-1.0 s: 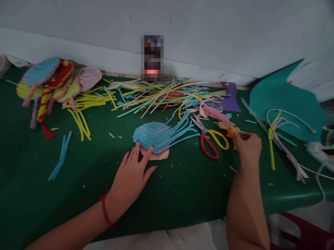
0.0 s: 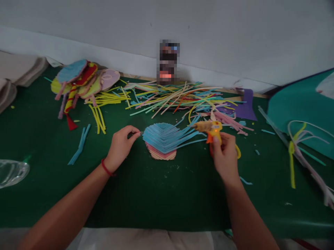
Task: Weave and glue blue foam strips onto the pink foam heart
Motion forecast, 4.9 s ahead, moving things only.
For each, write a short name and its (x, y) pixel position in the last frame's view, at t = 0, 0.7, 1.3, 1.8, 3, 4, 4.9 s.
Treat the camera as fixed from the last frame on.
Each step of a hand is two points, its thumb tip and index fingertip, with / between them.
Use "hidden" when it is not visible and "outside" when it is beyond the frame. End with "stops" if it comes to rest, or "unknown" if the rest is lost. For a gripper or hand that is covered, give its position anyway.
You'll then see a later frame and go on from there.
yellow hot glue gun: (212, 129) (193, 135) (194, 136) (196, 137) (180, 141) (183, 143) (190, 144)
V-shaped blue strip: (164, 153) (164, 153) (164, 153) (166, 153) (163, 158) stops
left hand: (139, 132)/(140, 135) (140, 136)/(143, 135) (145, 139)/(146, 137) (162, 152)/(162, 154) (152, 164)/(160, 158) stops
right hand: (215, 138)/(216, 134) (189, 150)/(201, 139) (190, 150)/(201, 139) (194, 152)/(204, 141) (185, 153)/(188, 147) (190, 156)/(192, 148) (195, 158)/(198, 151)

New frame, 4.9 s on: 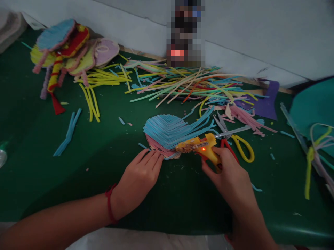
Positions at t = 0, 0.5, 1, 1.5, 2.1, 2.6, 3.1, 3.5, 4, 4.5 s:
yellow hot glue gun: (203, 145) (205, 144) (207, 144) (212, 143) (217, 143) (194, 138) (172, 136) (168, 135) (169, 136) (175, 141)
left hand: (154, 165)/(163, 158) (154, 166)/(163, 158) (153, 165)/(163, 158) (153, 165)/(163, 157) (152, 166)/(163, 158) (157, 167)/(163, 159) (153, 159)/(154, 149) stops
right hand: (206, 160)/(209, 152) (207, 159)/(211, 151) (209, 159)/(214, 151) (212, 159)/(218, 151) (217, 157)/(223, 149) (192, 154)/(200, 146) (175, 151)/(180, 142) (174, 150)/(177, 142) (174, 151)/(177, 143) (179, 157)/(182, 148)

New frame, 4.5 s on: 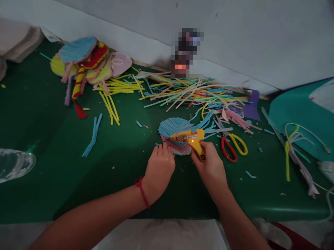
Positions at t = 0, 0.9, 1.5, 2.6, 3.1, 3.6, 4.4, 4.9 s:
yellow hot glue gun: (192, 138) (199, 143) (202, 146) (254, 139) stops
V-shaped blue strip: (178, 154) (178, 154) (178, 154) (181, 154) (181, 154) (182, 154) (183, 147) (182, 146)
left hand: (170, 156)/(169, 147) (170, 157)/(169, 146) (169, 157)/(169, 146) (164, 140)/(163, 143) (154, 138)/(154, 138) (158, 142)/(160, 143) (162, 136)/(162, 138) (162, 135)/(161, 135)
right hand: (194, 151)/(196, 144) (200, 157)/(203, 150) (203, 160)/(206, 152) (247, 147)/(257, 148) (244, 134)/(246, 134) (203, 143)/(198, 142) (209, 140)/(203, 140) (207, 140)/(201, 139)

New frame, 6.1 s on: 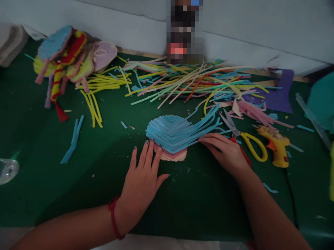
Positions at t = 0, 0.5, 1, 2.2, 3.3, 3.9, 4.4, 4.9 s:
left hand: (165, 171)/(161, 148) (163, 170)/(164, 146) (167, 171)/(166, 147) (172, 175)/(174, 154) (177, 179)/(171, 152) (165, 161)/(153, 137) (176, 182)/(171, 153) (174, 179)/(169, 154)
right hand: (205, 144)/(198, 142) (205, 144)/(197, 142) (204, 143)/(197, 142) (183, 171)/(182, 149) (181, 169)/(180, 147) (181, 168)/(181, 145) unknown

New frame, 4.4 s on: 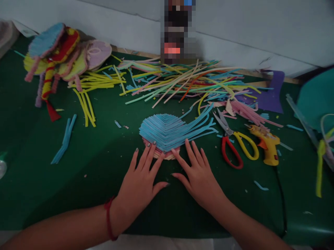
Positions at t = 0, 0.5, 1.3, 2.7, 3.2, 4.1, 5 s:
yellow hot glue gun: (268, 142) (268, 142) (268, 142) (268, 142) (269, 141) (263, 132) (275, 143)
left hand: (169, 181)/(165, 153) (167, 179)/(162, 153) (165, 177)/(162, 154) (144, 135)/(141, 138) (140, 127)/(139, 129) (140, 129)/(141, 124) (140, 130)/(141, 128)

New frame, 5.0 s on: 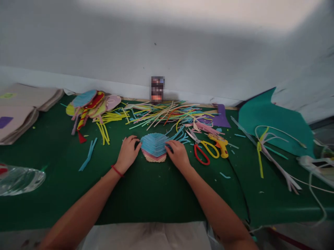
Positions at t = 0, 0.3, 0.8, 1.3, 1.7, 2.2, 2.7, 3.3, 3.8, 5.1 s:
red and yellow scissors: (199, 143) (199, 143) (199, 143) (199, 143) (199, 143) (199, 143) (199, 144) (187, 145) (191, 142) (178, 144)
pink heart with woven blue strips: (154, 147) (155, 145) (154, 137) (161, 140) (161, 140) (157, 136) (153, 116) (150, 112) (149, 113) (141, 108)
V-shaped blue strip: (157, 156) (158, 156) (157, 149) (162, 152) (162, 153) (158, 149) (159, 129) (157, 128) (156, 129) (150, 125)
left hand: (141, 143)/(142, 142) (142, 139)/(142, 139) (147, 135)/(145, 130) (154, 140)/(157, 137) (158, 143)/(159, 134) (153, 138)/(155, 131) (153, 119)/(150, 112) (147, 114)/(142, 104) (146, 114)/(142, 105) (137, 111)/(132, 101)
right hand: (168, 146)/(166, 144) (166, 145)/(162, 145) (177, 140)/(175, 146) (171, 142)/(167, 142) (171, 142)/(168, 142) (184, 141)/(183, 143) (198, 153)/(198, 147) (187, 146)/(187, 147) (189, 143)/(193, 144) (173, 151)/(176, 137)

